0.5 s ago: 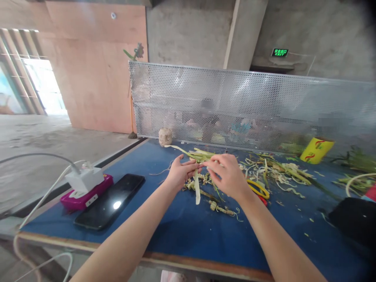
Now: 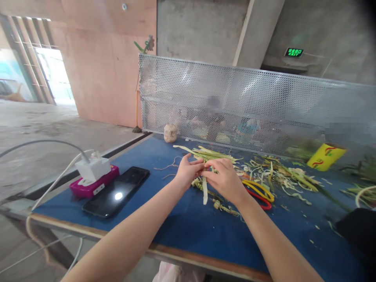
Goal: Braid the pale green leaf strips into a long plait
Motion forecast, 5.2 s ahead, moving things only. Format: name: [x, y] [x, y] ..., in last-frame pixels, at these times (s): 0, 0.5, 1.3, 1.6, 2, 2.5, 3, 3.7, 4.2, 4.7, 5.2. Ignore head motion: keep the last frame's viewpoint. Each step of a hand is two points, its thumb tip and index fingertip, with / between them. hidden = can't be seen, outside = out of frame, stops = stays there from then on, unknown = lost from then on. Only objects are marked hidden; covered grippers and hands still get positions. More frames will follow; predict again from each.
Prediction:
pale green leaf strip braid: [204, 165] [211, 162] [210, 166] [214, 169] [208, 162] [213, 168] [214, 168] [213, 167] [209, 167] stops
left hand: [208, 164]/[191, 154] [208, 164]/[194, 150] [212, 174]/[200, 150] [216, 178]/[207, 154] [208, 170]/[195, 150] [208, 180]/[213, 152] [215, 176]/[210, 153] [214, 171]/[206, 154] [213, 170]/[209, 164] stops
right hand: [207, 175]/[201, 175] [216, 161]/[215, 161] [219, 166]/[216, 166] [218, 168]/[213, 169] [215, 174]/[218, 162] [219, 167]/[218, 170] [218, 165]/[218, 160] [231, 155]/[228, 152] [216, 169]/[211, 166] [212, 170]/[210, 173] [210, 171]/[209, 174]

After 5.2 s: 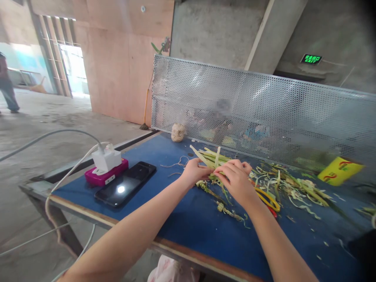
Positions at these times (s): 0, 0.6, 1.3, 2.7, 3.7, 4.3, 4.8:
pale green leaf strip braid: [214, 168] [213, 167] [208, 163] [203, 157] [222, 164] [223, 168] [228, 169]
left hand: [217, 171]/[213, 165] [212, 173]/[212, 163] [207, 162]/[207, 161] [196, 153]/[193, 152] [221, 166]/[214, 153] [228, 178]/[226, 165] [227, 172]/[227, 160]
right hand: [217, 172]/[215, 175] [214, 172]/[214, 177] [212, 173]/[218, 182] [228, 173]/[231, 185] [227, 161]/[228, 167] [226, 164]/[223, 168] [237, 157]/[233, 161]

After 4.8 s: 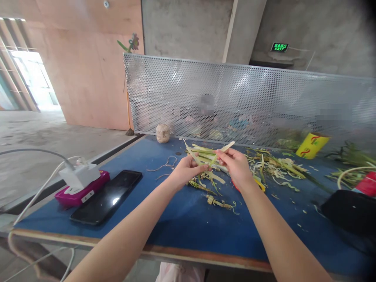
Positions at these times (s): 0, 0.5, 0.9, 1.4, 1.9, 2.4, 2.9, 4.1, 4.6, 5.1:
pale green leaf strip braid: [211, 163] [204, 163] [209, 157] [213, 157] [208, 159] [210, 159] [203, 159] [209, 164] [201, 160] [209, 158]
left hand: [210, 167]/[210, 155] [199, 158]/[184, 147] [203, 162]/[185, 142] [208, 169]/[190, 146] [201, 155]/[186, 140] [207, 159]/[185, 144] [208, 166]/[185, 145] [211, 167]/[197, 146] [198, 156]/[191, 141] [206, 160]/[198, 147]
right hand: [218, 150]/[216, 154] [200, 167]/[197, 157] [205, 161]/[202, 154] [209, 155]/[209, 155] [205, 158]/[203, 164] [211, 152]/[203, 160] [206, 165]/[207, 155] [210, 156]/[210, 160] [200, 162]/[200, 166] [201, 163]/[203, 160]

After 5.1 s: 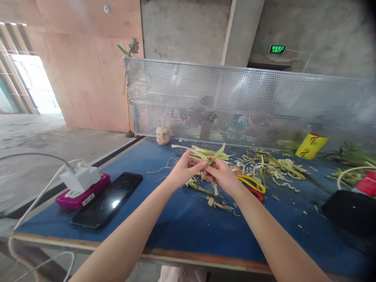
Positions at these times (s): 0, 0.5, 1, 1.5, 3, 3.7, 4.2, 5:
left hand: [206, 162]/[198, 149] [207, 166]/[197, 151] [210, 171]/[196, 157] [202, 157]/[187, 144] [206, 166]/[187, 143] [210, 171]/[199, 150] [208, 166]/[191, 144] [198, 155]/[187, 145]
right hand: [201, 165]/[203, 162] [206, 160]/[207, 164] [210, 156]/[209, 162] [202, 162]/[204, 169] [204, 161]/[200, 159] [208, 160]/[207, 159] [204, 167]/[204, 162] [207, 166]/[203, 158]

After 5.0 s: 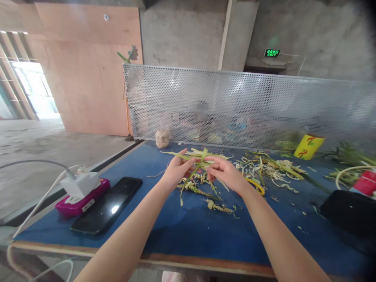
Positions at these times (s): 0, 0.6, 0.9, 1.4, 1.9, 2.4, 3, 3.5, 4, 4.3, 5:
left hand: [197, 158]/[187, 149] [198, 161]/[186, 142] [200, 164]/[186, 145] [193, 155]/[180, 138] [197, 159]/[176, 145] [197, 158]/[175, 139] [194, 151]/[171, 138] [208, 167]/[175, 141] [205, 166]/[182, 142] [203, 170]/[180, 145] [201, 164]/[184, 151]
right hand: [206, 169]/[202, 161] [203, 164]/[201, 163] [204, 160]/[204, 167] [207, 159]/[209, 166] [209, 157]/[209, 162] [204, 161]/[206, 167] [206, 159]/[210, 170] [210, 159]/[208, 164] [212, 158]/[206, 162] [201, 165]/[201, 162] [202, 170]/[202, 166]

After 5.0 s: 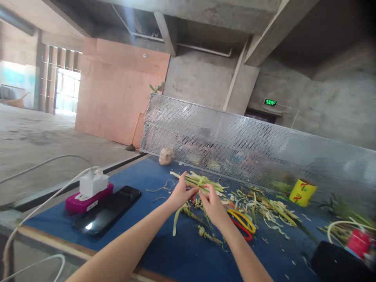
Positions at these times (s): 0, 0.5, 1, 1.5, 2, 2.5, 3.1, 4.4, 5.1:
pale green leaf strip braid: [199, 186] [192, 185] [197, 187] [203, 188] [205, 192] [198, 197] [204, 194] [209, 201] [213, 207]
left hand: [201, 187]/[187, 171] [195, 183]/[181, 173] [197, 189]/[186, 169] [199, 194]/[193, 169] [202, 193]/[194, 167] [196, 195]/[193, 170] [201, 198]/[199, 170] [208, 207]/[201, 176] [213, 214]/[203, 180]
right hand: [201, 192]/[201, 189] [197, 197]/[187, 195] [203, 194]/[199, 193] [206, 189]/[206, 190] [203, 190]/[205, 200] [202, 204]/[203, 207] [208, 195]/[206, 195] [206, 195]/[211, 177] [225, 189]/[236, 173]

